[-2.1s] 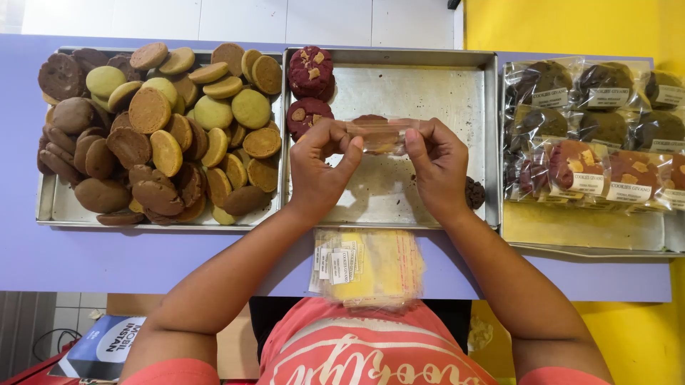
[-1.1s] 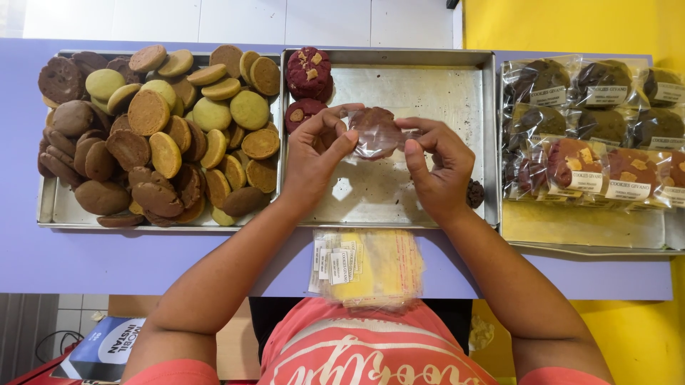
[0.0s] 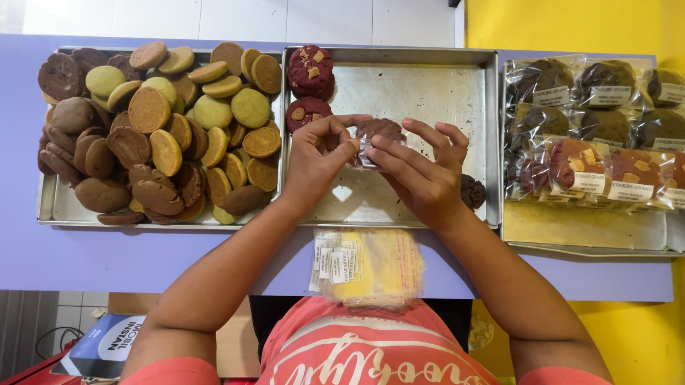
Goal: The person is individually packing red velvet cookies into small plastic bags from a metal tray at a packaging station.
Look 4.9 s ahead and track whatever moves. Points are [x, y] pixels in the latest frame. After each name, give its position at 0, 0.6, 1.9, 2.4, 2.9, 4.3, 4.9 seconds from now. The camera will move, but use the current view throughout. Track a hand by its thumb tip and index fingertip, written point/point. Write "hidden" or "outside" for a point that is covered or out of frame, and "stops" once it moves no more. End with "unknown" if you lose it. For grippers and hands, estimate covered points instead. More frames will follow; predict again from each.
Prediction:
red velvet cookie in clear labelled bag: [378, 141] [387, 146] [378, 168] [379, 160] [379, 156] [377, 148] [379, 148]
left hand: [359, 140]/[348, 151] [385, 152]/[382, 133] [384, 157]/[384, 128] [385, 168]/[384, 137] [389, 167]/[387, 139] [343, 119]/[369, 119] [349, 122]/[355, 125]
right hand: [372, 160]/[368, 152] [391, 136]/[393, 119] [379, 165]/[421, 100] [388, 145]/[443, 94] [398, 128]/[403, 136] [388, 146]/[388, 132] [388, 142]/[385, 130]

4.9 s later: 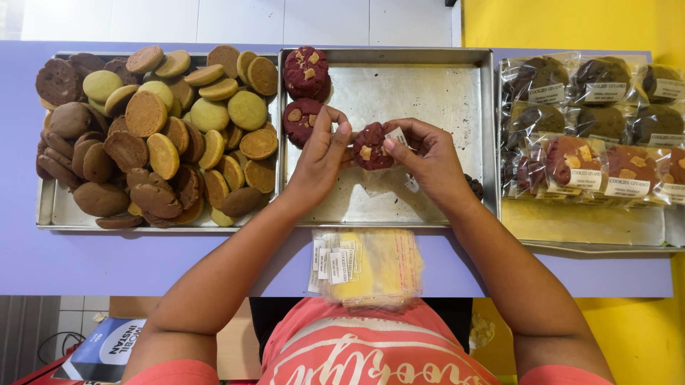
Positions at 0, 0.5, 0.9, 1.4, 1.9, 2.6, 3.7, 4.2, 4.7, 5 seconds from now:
red velvet cookie in clear labelled bag: [375, 148] [378, 146] [373, 152] [371, 157] [371, 158] [380, 144] [375, 137] [371, 143] [368, 162] [375, 139]
left hand: [344, 122]/[351, 125] [335, 118]/[347, 127] [344, 131]/[346, 131] [350, 134]/[352, 135] [348, 136]/[351, 133] [355, 124]/[349, 129] [365, 141]/[337, 97] [364, 139]/[339, 93] [368, 157]/[341, 96] [381, 153]/[379, 129]
right hand: [384, 141]/[380, 130] [387, 136]/[382, 123] [379, 142]/[372, 129] [379, 145]/[369, 127] [376, 148]/[369, 130] [392, 134]/[392, 110] [416, 113]/[411, 110] [392, 132]/[408, 104] [370, 167]/[372, 145] [384, 140]/[389, 119]

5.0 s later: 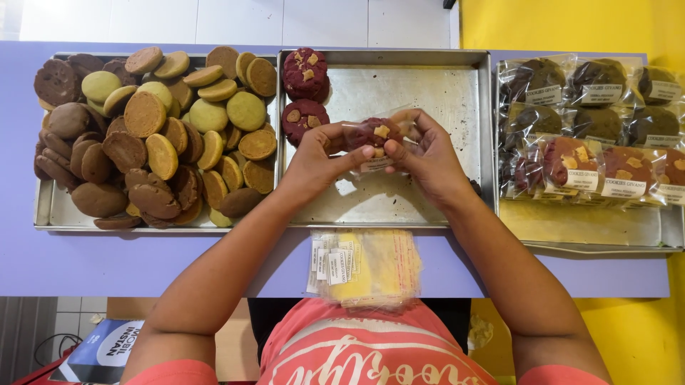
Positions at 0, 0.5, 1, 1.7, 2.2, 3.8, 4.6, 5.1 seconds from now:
red velvet cookie in clear labelled bag: [374, 140] [376, 140] [381, 139] [383, 138] [378, 140] [628, 119] [629, 154] [630, 173]
left hand: [379, 154]/[378, 130] [374, 147]/[371, 140] [357, 133]/[365, 154] [354, 138]/[357, 160] [334, 124]/[341, 93] [374, 158]/[376, 137] [369, 157]/[378, 143] [364, 153]/[375, 140]
right hand: [382, 142]/[387, 120] [383, 141]/[404, 105] [399, 125]/[386, 127] [400, 124]/[388, 118] [391, 135]/[390, 122] [651, 115]/[612, 95] unknown

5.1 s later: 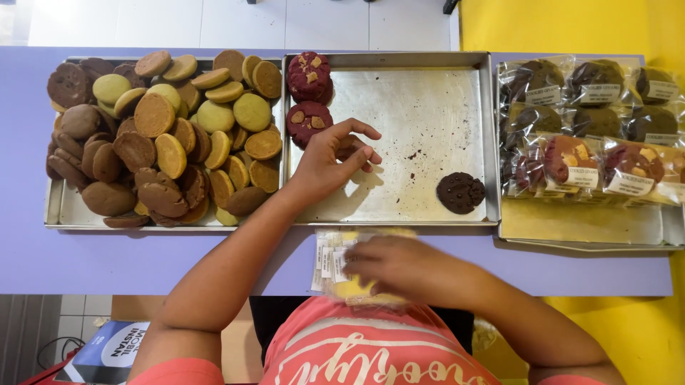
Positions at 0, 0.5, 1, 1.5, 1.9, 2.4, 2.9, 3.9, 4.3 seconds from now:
clear plastic bag with white label: hidden [365, 267] [365, 267] [367, 257] [382, 150] [375, 143] [375, 145] [377, 145] [402, 101]
left hand: [369, 151]/[379, 139] [369, 153]/[379, 140] [368, 153]/[380, 143] [368, 151]/[379, 142] [309, 130]/[373, 107] [362, 133]/[354, 112] [378, 166]/[356, 96] [369, 156]/[346, 108] [337, 126]/[317, 93]
right hand: [362, 292]/[345, 273] [365, 271]/[333, 263] [366, 265]/[338, 269] [365, 274]/[366, 280] [401, 132]/[420, 115] [411, 125]/[416, 124] [409, 128]/[415, 131] [398, 140]/[403, 140] [428, 123]/[435, 121]

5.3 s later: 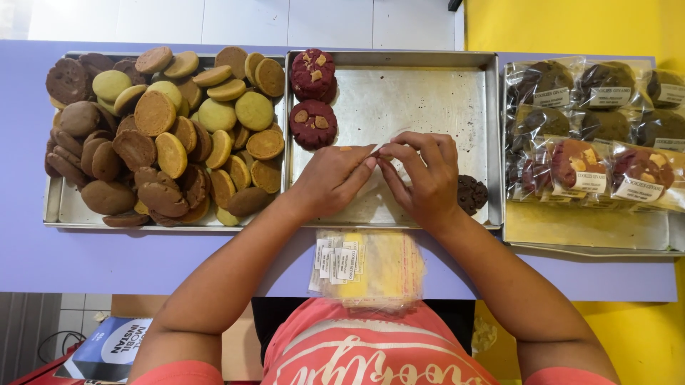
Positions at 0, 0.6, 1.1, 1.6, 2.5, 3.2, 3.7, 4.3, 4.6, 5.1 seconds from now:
clear plastic bag with white label: [378, 153] [385, 147] [380, 143] [376, 143] [370, 140] [367, 133] [374, 139] [382, 149] [385, 141] [381, 161]
left hand: [373, 158]/[374, 173] [381, 153]/[395, 145] [356, 132]/[338, 104] [351, 128]/[365, 125] [342, 116]/[361, 114] [335, 113]/[353, 109] [351, 125]/[371, 118] [375, 144]/[386, 123] [372, 139]/[385, 128] [378, 153]/[384, 147]
right hand: [381, 157]/[382, 150] [384, 157]/[386, 159] [407, 134]/[410, 134] [403, 162]/[381, 142] [376, 169]/[382, 160] [414, 143]/[420, 119] [398, 145]/[398, 130] [399, 145]/[375, 137] [398, 144]/[377, 133] [309, 74]/[326, 37]

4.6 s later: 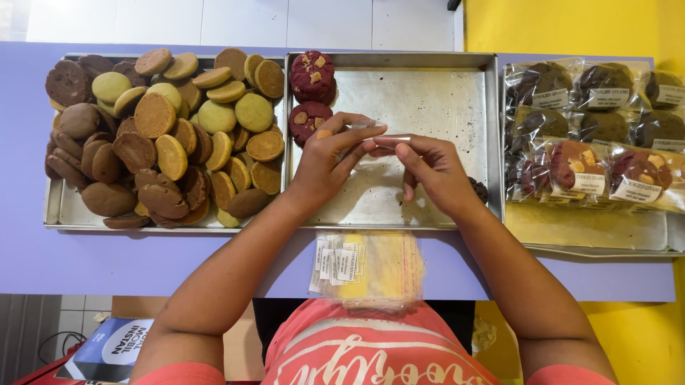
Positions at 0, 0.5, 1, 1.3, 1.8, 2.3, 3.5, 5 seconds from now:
clear plastic bag with white label: [385, 142] [382, 162] [376, 160] [383, 160] [382, 145] [374, 132] [379, 121] [384, 134]
red velvet cookie with tan chunks: [312, 73] [312, 73] [303, 69] [331, 48] [429, 103] [438, 108] [410, 125] [398, 131]
left hand: [372, 141]/[385, 129] [379, 154]/[384, 149] [376, 157]/[381, 150] [379, 157]/[389, 147] [362, 130]/[374, 127] [352, 121]/[367, 115] [355, 124]/[366, 105] [366, 132]/[365, 127]
right hand: [398, 146]/[378, 134] [309, 75]/[326, 38] [296, 93]/[308, 55] [318, 69]/[334, 43] [424, 118]/[440, 100] [448, 112]/[469, 111] [410, 131]/[419, 108] [406, 130]/[418, 107]

